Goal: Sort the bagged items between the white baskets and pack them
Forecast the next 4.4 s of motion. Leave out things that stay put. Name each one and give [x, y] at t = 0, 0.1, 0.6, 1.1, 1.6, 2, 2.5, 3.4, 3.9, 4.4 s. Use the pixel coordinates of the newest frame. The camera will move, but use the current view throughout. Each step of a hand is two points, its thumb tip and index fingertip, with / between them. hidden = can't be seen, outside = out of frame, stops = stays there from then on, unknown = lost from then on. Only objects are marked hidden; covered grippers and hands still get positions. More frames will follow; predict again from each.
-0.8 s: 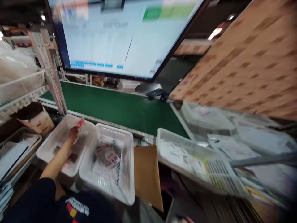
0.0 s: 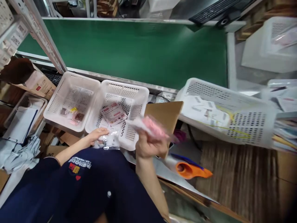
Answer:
clear bag with bright pink item: [152, 129] [130, 107] [118, 101] stops
clear bag with whitish item: [108, 139] [110, 136] [135, 133] [125, 131] [120, 133] hidden hidden hidden hidden hidden
pink and white printed card: [114, 114] [114, 114] [114, 114] [114, 114] [111, 117] [120, 125] [128, 139] [125, 135] stops
clear bag with brown item: [79, 116] [79, 116] [79, 116] [79, 116] [74, 108] [74, 108] [79, 112] [115, 116] stops
clear bag with yellow item: [73, 110] [73, 110] [73, 110] [73, 110] [73, 110] [73, 110] [73, 110] [73, 110] [81, 103] [113, 109]
left hand: [112, 131]/[106, 135] [111, 127]/[107, 131] [99, 119]/[98, 109] [77, 116]/[71, 106] [71, 106]/[71, 108] [70, 106]/[70, 106] [77, 111]/[76, 112] [83, 108]/[82, 99] [80, 103]/[78, 104] [75, 121]/[70, 116]
right hand: [134, 125]/[139, 123] [121, 123]/[131, 114] [130, 130]/[138, 131] [119, 115]/[131, 109] [117, 119]/[122, 116] [126, 126]/[126, 123] [131, 145]/[134, 143] [129, 143]/[133, 142] [129, 143]/[133, 143] [128, 143]/[131, 143]

